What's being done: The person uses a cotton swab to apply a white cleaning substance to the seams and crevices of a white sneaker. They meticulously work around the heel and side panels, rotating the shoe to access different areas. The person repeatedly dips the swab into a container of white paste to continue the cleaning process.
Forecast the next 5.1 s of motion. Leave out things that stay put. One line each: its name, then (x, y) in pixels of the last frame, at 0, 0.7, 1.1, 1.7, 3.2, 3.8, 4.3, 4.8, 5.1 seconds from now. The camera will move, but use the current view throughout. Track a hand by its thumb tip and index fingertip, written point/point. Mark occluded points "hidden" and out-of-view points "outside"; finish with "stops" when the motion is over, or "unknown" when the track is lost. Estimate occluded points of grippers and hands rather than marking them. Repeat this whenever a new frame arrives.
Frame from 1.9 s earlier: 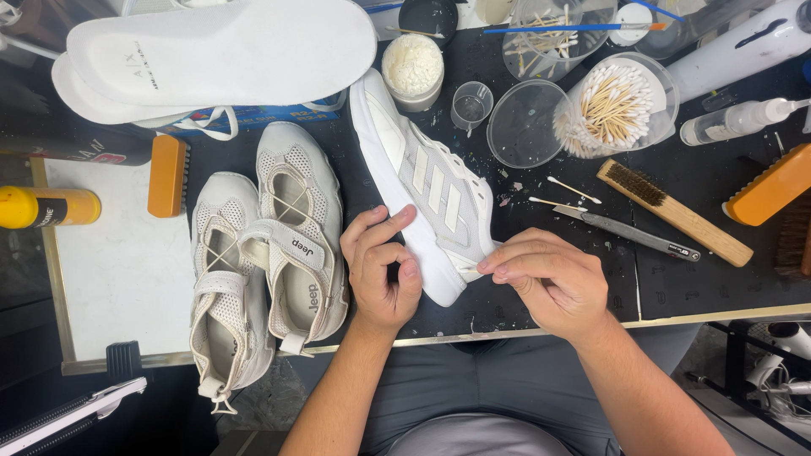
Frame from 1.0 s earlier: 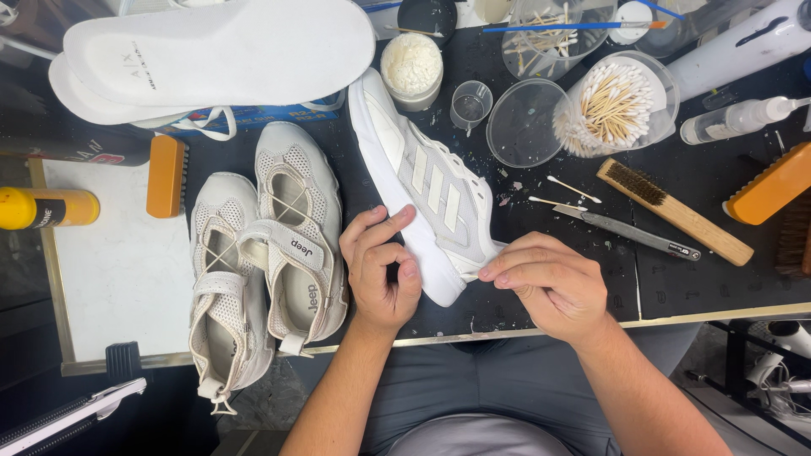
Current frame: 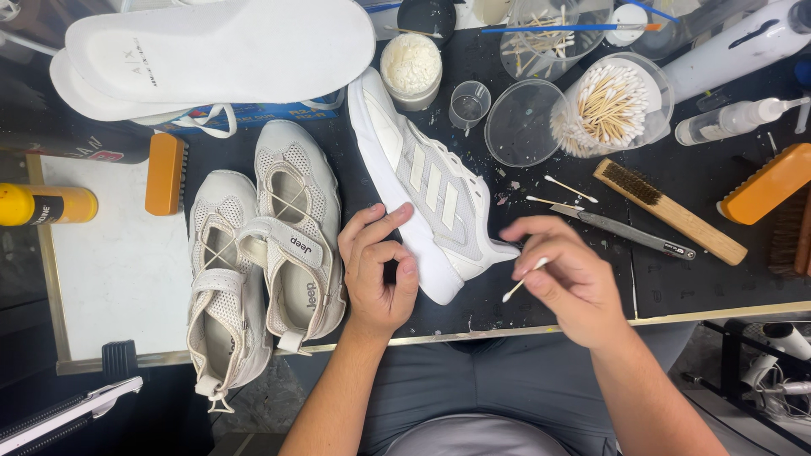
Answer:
white sneaker with three stripes: (422, 186) (408, 188) stops
wooden cotton swab: (525, 279) (499, 298) (497, 299) (501, 301) (522, 207) stops
left hand: (416, 255)/(406, 253) (425, 259)/(370, 219) (428, 266)/(377, 238) (445, 310)/(397, 281) (383, 286)/(394, 275) stops
right hand: (527, 278)/(521, 276) (496, 298)/(498, 290) (492, 302)/(497, 294) (497, 303)/(499, 295) (507, 263)/(509, 238) (439, 267)/(481, 224) (448, 281)/(487, 241) (445, 278)/(482, 235) (456, 288)/(486, 242)

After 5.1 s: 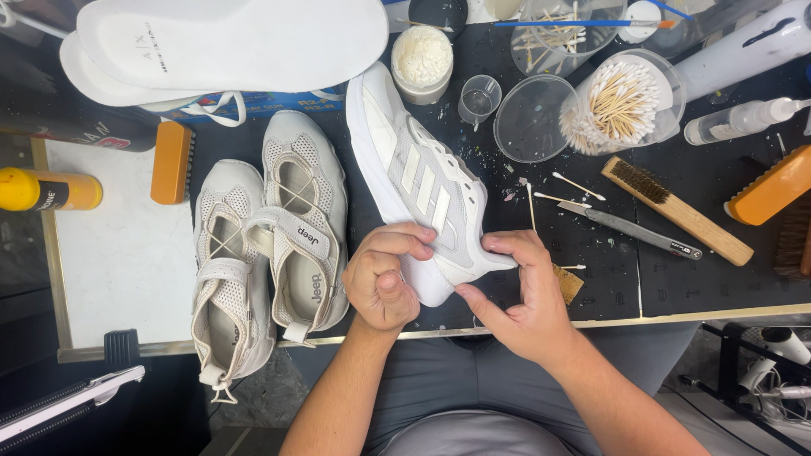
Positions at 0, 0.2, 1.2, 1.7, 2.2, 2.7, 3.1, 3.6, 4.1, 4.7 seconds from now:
white sneaker with three stripes: (418, 185) (418, 185) (417, 185) (426, 180) (424, 182) (420, 200) (436, 207) (442, 203) stops
left hand: (393, 281)/(402, 269) (391, 280)/(402, 267) (392, 278)/(402, 268) (410, 266)/(410, 269) (406, 274)/(409, 270) (380, 280)/(386, 268) (393, 238)/(393, 240) (431, 232)/(422, 202) (435, 230)/(421, 204) (435, 234)/(424, 213)
right hand: (462, 285)/(495, 240) (452, 274)/(490, 228) (469, 289)/(487, 241) (450, 257)/(500, 206) (468, 289)/(499, 239) (515, 272)/(534, 228) (543, 262)/(545, 226) (506, 284)/(531, 236) (517, 286)/(523, 235) (524, 280)/(534, 243)

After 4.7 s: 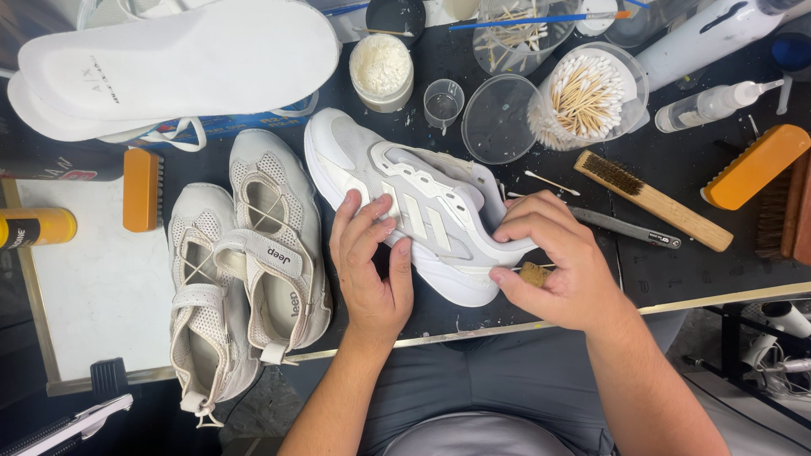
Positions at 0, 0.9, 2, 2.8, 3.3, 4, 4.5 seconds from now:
left hand: (405, 240)/(390, 221) (415, 245)/(400, 215) (417, 246)/(402, 215) (418, 246)/(403, 215) (419, 243)/(413, 216) (422, 242)/(416, 212) (426, 244)/(416, 211)
right hand: (496, 278)/(500, 241) (494, 273)/(509, 227) (504, 277)/(507, 229) (499, 258)/(508, 226) (498, 268)/(508, 227) (493, 262)/(510, 224) (506, 256)/(512, 224)

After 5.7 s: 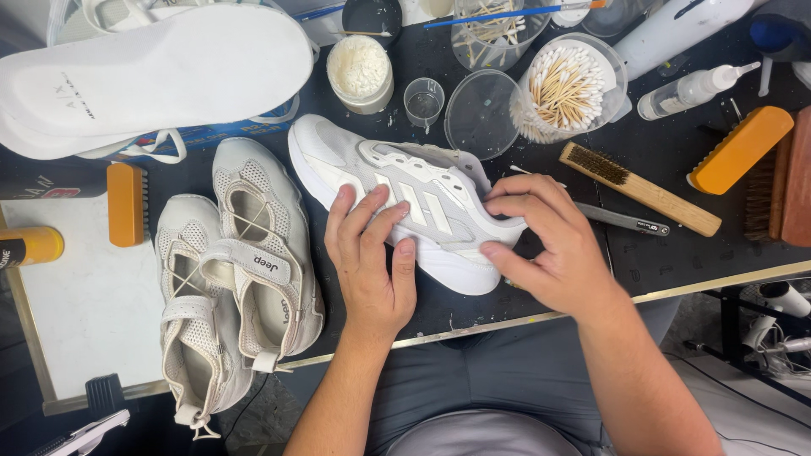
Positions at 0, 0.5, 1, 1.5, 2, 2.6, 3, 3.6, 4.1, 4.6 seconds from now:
white sneaker with three stripes: (399, 203) (399, 205) (397, 206) (387, 221) (409, 217) (417, 210) stops
left hand: (411, 238)/(403, 208) (410, 241)/(401, 211) (409, 242)/(399, 212) (368, 254)/(365, 240) (364, 262)/(362, 275) (394, 312)/(393, 310) (478, 316)/(469, 317) (489, 321)/(482, 317) (496, 337)/(490, 334) (450, 320)/(444, 317)
right hand: (486, 251)/(493, 210) (509, 245)/(498, 216) (503, 264)/(497, 219) (439, 317)/(515, 212) (483, 286)/(539, 167) (492, 283)/(549, 154) (489, 284)/(548, 154) (489, 285)/(548, 157) (487, 286)/(547, 156) (483, 289)/(583, 156)

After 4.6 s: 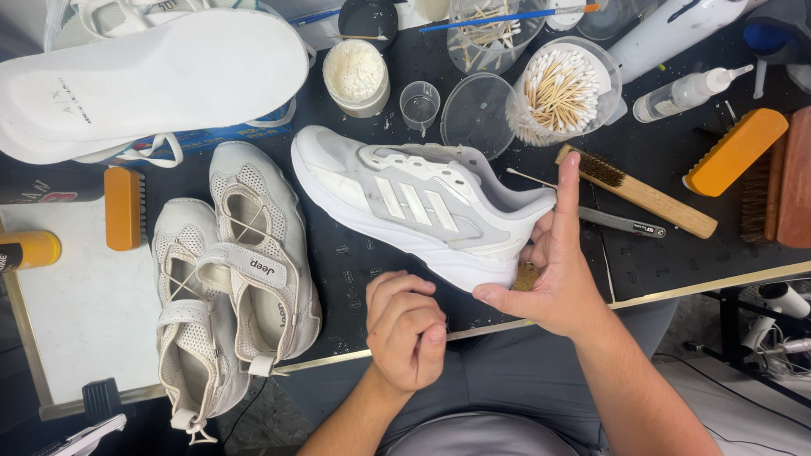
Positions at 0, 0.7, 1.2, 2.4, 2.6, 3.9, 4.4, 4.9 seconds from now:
white sneaker with three stripes: (416, 208) (393, 222) (397, 224) (392, 226) stops
wooden cotton swab: hidden hidden hidden (442, 68) (372, 61) (533, 169) (516, 268) (508, 273)
left hand: (447, 320)/(441, 318) (414, 249)/(397, 273) (410, 251)/(398, 275) stops
right hand: (479, 290)/(578, 158) (485, 293)/(520, 173) (571, 88)/(585, 95) (458, 70)/(455, 52) (380, 61)/(382, 51) (563, 159)/(559, 163) (525, 276)/(541, 263) (512, 277)/(525, 264)

